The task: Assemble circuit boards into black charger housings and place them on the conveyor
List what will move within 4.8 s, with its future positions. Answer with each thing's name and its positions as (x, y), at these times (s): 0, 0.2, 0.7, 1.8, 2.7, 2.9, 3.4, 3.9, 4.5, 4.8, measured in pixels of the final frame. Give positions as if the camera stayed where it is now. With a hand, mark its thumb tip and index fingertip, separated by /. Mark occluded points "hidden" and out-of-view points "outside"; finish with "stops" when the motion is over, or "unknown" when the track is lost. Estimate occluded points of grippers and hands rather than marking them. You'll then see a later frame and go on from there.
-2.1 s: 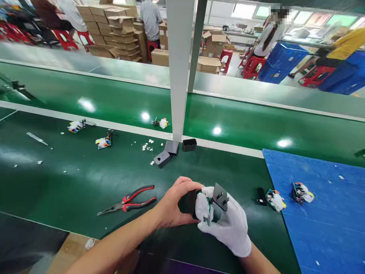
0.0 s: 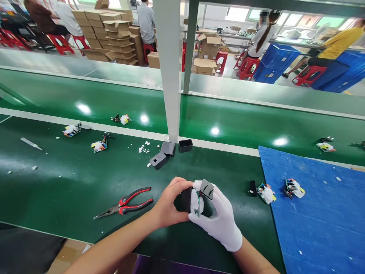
black charger housing: (184, 200) (184, 200) (185, 196) (191, 187) stops
circuit board with black plug cap: (198, 201) (197, 201) (196, 195) (195, 185) (190, 195) (187, 196) (186, 191) stops
left hand: (192, 210)/(196, 187) (192, 208)/(196, 187) (189, 202)/(195, 183) (188, 199)/(193, 176) (191, 199)/(192, 181) (190, 198)/(191, 181) (189, 194)/(190, 179) (190, 195)/(191, 180) stops
right hand: (191, 207)/(195, 185) (189, 207)/(194, 187) (187, 206)/(188, 174) (188, 191)/(187, 173) (197, 209)/(186, 207) (188, 210)/(180, 206) (181, 209)/(175, 198) (182, 207)/(174, 198) stops

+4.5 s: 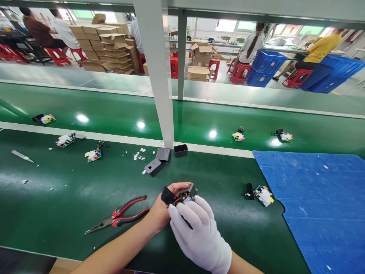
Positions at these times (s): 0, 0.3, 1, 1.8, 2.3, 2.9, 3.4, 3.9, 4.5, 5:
black charger housing: (188, 195) (187, 195) (179, 189) (179, 201) (176, 204) (184, 195) (189, 196) (189, 196) (172, 186) (170, 194)
circuit board with black plug cap: (181, 199) (180, 199) (171, 176) (187, 188) (183, 183) (181, 193) (186, 198) (187, 198) (171, 173) (176, 175)
left hand: (186, 202)/(186, 187) (186, 201)/(185, 188) (174, 180)/(187, 182) (180, 192)/(193, 200) (175, 191)/(184, 196) (178, 189)/(180, 179) (185, 199)/(185, 182) (184, 201)/(188, 184) (170, 180)/(184, 180) (170, 186)/(184, 189)
right hand: (178, 215)/(168, 206) (180, 216)/(169, 209) (190, 208)/(194, 184) (184, 202)/(183, 191) (191, 204)/(180, 199) (182, 216)/(185, 176) (179, 201)/(180, 179) (181, 200)/(182, 178) (183, 211)/(189, 182) (181, 219)/(185, 190)

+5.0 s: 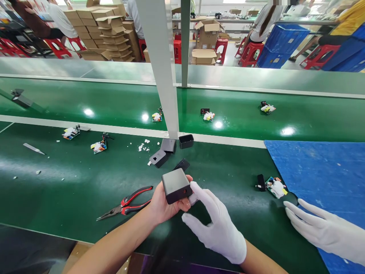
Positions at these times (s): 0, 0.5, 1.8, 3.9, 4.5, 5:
black charger housing: (176, 186) (174, 190) (187, 191) (187, 218) (192, 221) (192, 216)
circuit board with black plug cap: (182, 167) (181, 167) (187, 189) (188, 217) (191, 218) (192, 214)
left hand: (176, 177)/(190, 180) (176, 177)/(192, 183) (192, 209)/(193, 174) (180, 238)/(206, 218) (187, 246)/(205, 217) (191, 242)/(204, 212)
right hand: (189, 210)/(192, 182) (190, 212)/(189, 190) (195, 199)/(193, 177) (198, 253)/(183, 259) (216, 229)/(209, 225) (216, 219)/(204, 205)

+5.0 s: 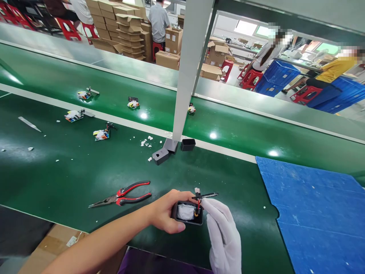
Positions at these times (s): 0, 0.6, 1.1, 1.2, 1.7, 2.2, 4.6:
circuit board with black plug cap: (188, 211) (188, 210) (188, 213) (189, 214) (189, 213) (187, 205) (176, 195)
left hand: (186, 235)/(199, 211) (187, 229)/(194, 214) (186, 232)/(193, 217) (184, 233)/(192, 217) (183, 232)/(193, 215) (195, 222)/(196, 193) unknown
right hand: (210, 217)/(202, 203) (207, 216)/(198, 201) (205, 217)/(196, 202) (205, 216)/(196, 201) (205, 215)/(196, 201) (201, 217)/(188, 198) (169, 221)/(157, 209)

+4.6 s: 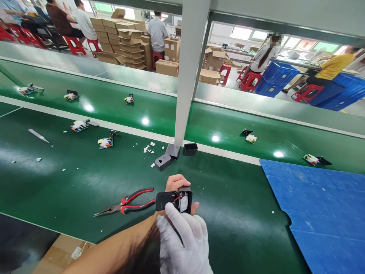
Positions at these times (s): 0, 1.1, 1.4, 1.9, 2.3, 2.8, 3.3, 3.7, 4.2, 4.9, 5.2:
right hand: (174, 229)/(162, 217) (170, 226)/(160, 215) (172, 226)/(162, 216) (189, 203)/(192, 193) (192, 195)/(186, 186) (185, 195)/(180, 187) (189, 196)/(189, 196) (193, 197)/(190, 197) (192, 188)/(186, 189) (183, 204)/(177, 184) (181, 206)/(177, 186)

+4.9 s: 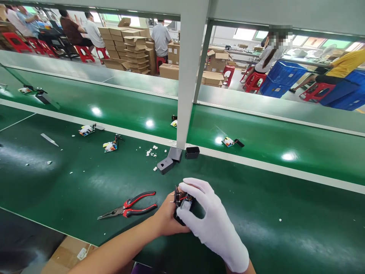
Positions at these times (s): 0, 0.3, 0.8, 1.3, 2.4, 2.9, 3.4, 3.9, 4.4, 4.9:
black charger housing: (184, 207) (184, 209) (186, 210) (187, 208) (186, 205) (184, 210) (184, 210) (186, 201) (185, 183) (135, 195)
circuit board with black plug cap: (184, 205) (184, 206) (184, 206) (185, 205) (189, 200) (187, 206) (188, 208) (190, 199) (200, 173) (140, 188)
red and black needle-nose pliers: (127, 209) (127, 209) (127, 209) (127, 209) (127, 209) (127, 209) (127, 209) (127, 209) (127, 209) (158, 216)
left hand: (193, 222)/(198, 193) (188, 227)/(195, 196) (193, 226)/(202, 194) (198, 219)/(198, 189) (197, 212)/(197, 190) (196, 213)/(195, 191) (194, 215)/(194, 194) (192, 210)/(193, 191) (192, 195)/(186, 174) (145, 202)/(140, 176)
right hand: (184, 209)/(178, 189) (182, 212)/(178, 191) (186, 210)/(182, 195) (182, 211)/(178, 195) (188, 192)/(182, 186) (194, 198)/(183, 197) (198, 200)/(188, 197) (197, 191)/(187, 191) (189, 199)/(184, 193) (141, 202)/(145, 207)

